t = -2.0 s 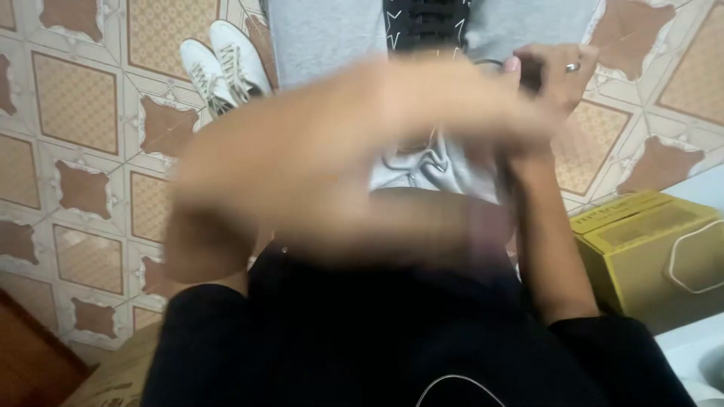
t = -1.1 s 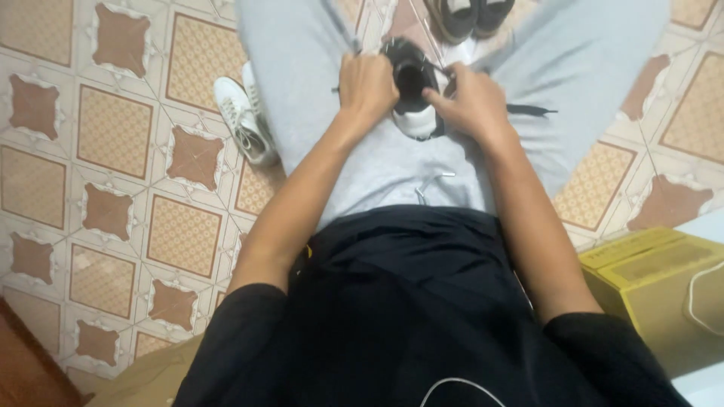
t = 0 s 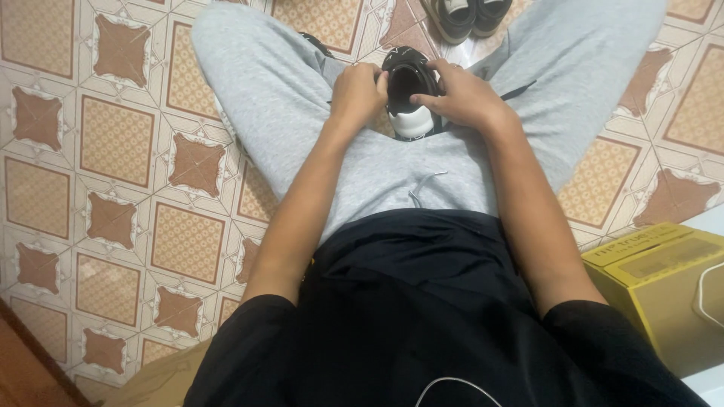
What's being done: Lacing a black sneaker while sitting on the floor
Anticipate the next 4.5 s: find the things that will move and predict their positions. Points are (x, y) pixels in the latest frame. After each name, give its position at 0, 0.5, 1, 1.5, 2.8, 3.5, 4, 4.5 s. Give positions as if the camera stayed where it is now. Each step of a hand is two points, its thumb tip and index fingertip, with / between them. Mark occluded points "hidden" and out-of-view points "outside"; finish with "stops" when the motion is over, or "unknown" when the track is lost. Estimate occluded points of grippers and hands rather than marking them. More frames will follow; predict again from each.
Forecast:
black sneaker with white stars: (411, 90) (410, 92) (418, 90) (405, 58) (406, 70) (401, 91) (403, 79) (392, 58)
black shoelace: (514, 92) (514, 94) (464, 79) (416, 64) (413, 61) (403, 78) (402, 68) (394, 44)
left hand: (385, 76)/(381, 85) (387, 76)/(383, 85) (391, 100)/(390, 87) (389, 128)/(383, 129) (367, 399)/(488, 329) (411, 121)/(376, 71) (395, 133)/(387, 108) (374, 98)/(378, 96)
right hand: (414, 100)/(427, 68) (416, 99)/(425, 73) (423, 109)/(438, 71) (414, 134)/(438, 74) (415, 134)/(432, 75) (417, 167)/(428, 94) (414, 169)/(431, 83) (405, 120)/(439, 27)

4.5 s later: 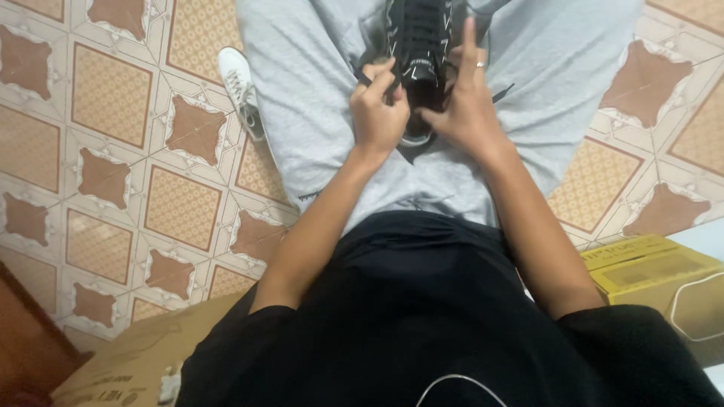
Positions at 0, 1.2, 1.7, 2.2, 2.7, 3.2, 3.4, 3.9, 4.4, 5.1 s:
black sneaker with white stars: (420, 57) (419, 47) (423, 38) (425, 44) (422, 54) (412, 85) (411, 76) (411, 77) (421, 73) (429, 75)
black shoelace: (420, 34) (417, 39) (424, 12) (424, 29) (424, 46) (408, 82) (405, 63) (409, 54) (422, 51) (428, 59)
left hand: (391, 90)/(396, 88) (389, 112)/(389, 122) (399, 110)/(401, 116) (430, 96)/(424, 73) (408, 155)/(418, 154) (420, 190)/(426, 194) (424, 181)/(428, 181) (375, 100)/(381, 94) (398, 71)/(403, 59) (398, 72)/(398, 72)
right hand: (420, 115)/(471, 23) (436, 115)/(443, 70) (438, 91)/(436, 64) (458, 71)/(449, 68) (490, 103)/(491, 97) (447, 116)/(452, 107) (422, 101)/(422, 91) (434, 82)/(428, 55) (439, 109)/(452, 103) (419, 133)/(422, 129)

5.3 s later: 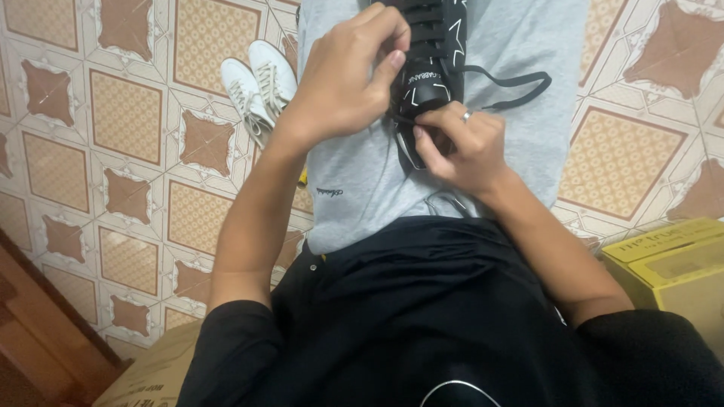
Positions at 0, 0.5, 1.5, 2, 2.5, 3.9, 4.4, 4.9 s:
black sneaker with white stars: (429, 66) (436, 69) (431, 64) (432, 65) (429, 39) (435, 41) (434, 37) (435, 5)
black shoelace: (428, 50) (438, 53) (430, 33) (431, 32) (424, 22) (432, 26) (432, 26) outside
left hand: (396, 59)/(397, 55) (413, 49)/(409, 54) (393, 40)/(392, 18) (388, 24)/(388, 23) (400, 5)/outside (404, 37)/(397, 12) (403, 28)/(404, 27) outside
right hand: (418, 125)/(421, 122) (421, 124)/(424, 121) (476, 49)/(473, 60) (487, 49)/(489, 65) (472, 64)/(477, 86) (484, 62)/(485, 67) (492, 49)/(485, 62) (429, 13)/outside

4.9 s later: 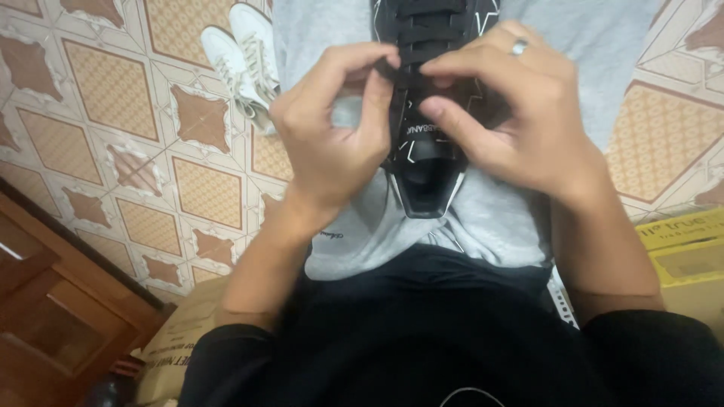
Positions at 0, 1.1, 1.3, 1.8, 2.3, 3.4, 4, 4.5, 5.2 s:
black sneaker with white stars: (430, 93) (430, 89) (426, 88) (431, 96) (429, 95) (430, 77) stops
black shoelace: (416, 72) (417, 77) (410, 100) (430, 92) (424, 71) (430, 49) (431, 56) (435, 66) (428, 60)
left hand: (389, 67)/(395, 57) (345, 34)/(368, 30) (312, 77)/(348, 128) (329, 78)/(276, 147) (380, 97)/(390, 70) (390, 77)/(390, 87) (390, 79)/(390, 89) (394, 87)/(397, 96) (391, 84)/(403, 68)
right hand: (424, 94)/(430, 71) (446, 91)/(454, 98) (453, 96)/(463, 108) (452, 114)/(457, 121) (488, 106)/(490, 106) (464, 101)/(470, 105) (461, 117)/(476, 125) (458, 116)/(471, 121) (465, 53)/(457, 47)

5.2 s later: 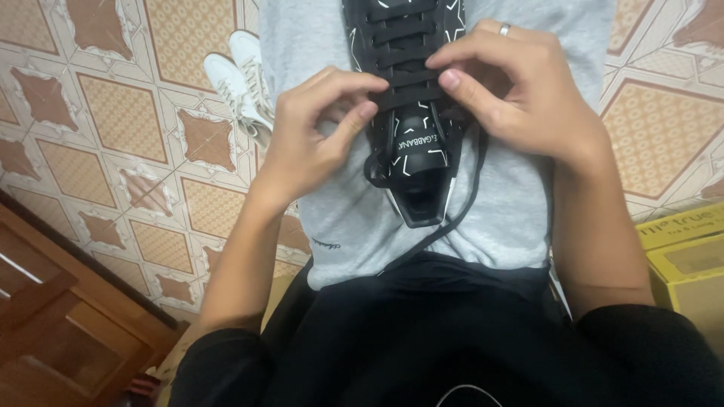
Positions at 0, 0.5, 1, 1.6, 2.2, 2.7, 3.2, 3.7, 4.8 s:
black sneaker with white stars: (412, 97) (409, 95) (409, 91) (410, 101) (403, 101) (408, 86) (406, 84) (393, 76) (389, 101)
black shoelace: (407, 81) (406, 79) (405, 74) (390, 77) (387, 78) (403, 74) (410, 65) (391, 40) (383, 76)
left hand: (375, 105)/(384, 91) (387, 96)/(382, 114) (384, 94)/(382, 109) (377, 90)/(380, 71) (382, 80)/(382, 81) (383, 78)/(384, 80) (387, 71)/(385, 76) (377, 32)/(370, 39) (339, 73)/(344, 69)
right hand: (440, 74)/(434, 68) (432, 79)/(428, 72) (430, 77)/(427, 70) (395, 85)/(400, 75) (383, 77)/(395, 78) (418, 27)/(396, 65) (398, 128)/(404, 44) (360, 135)/outside (378, 162)/(426, 44)

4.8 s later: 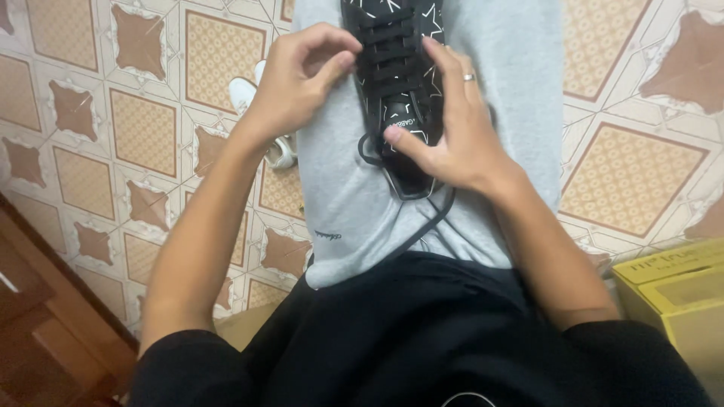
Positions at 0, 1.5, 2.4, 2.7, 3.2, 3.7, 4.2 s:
black sneaker with white stars: (398, 81) (416, 62) (402, 61) (401, 62) (405, 59) (413, 66) (406, 68)
black shoelace: (394, 63) (419, 44) (397, 45) (396, 47) (403, 44) (414, 60) (402, 60)
left hand: (358, 58)/(363, 55) (410, 30)/(413, 39) (376, 39)/(378, 27) (372, 42)/(372, 41) (386, 19)/(386, 21) (415, 6)/(417, 12) (413, 9)/(412, 18)
right hand: (386, 132)/(430, 35) (445, 50)/(446, 14) (437, 59)/(439, 25) (436, 59)/(438, 25) (433, 61)/(439, 22) (440, 56)/(447, 14) (439, 59)/(447, 15)

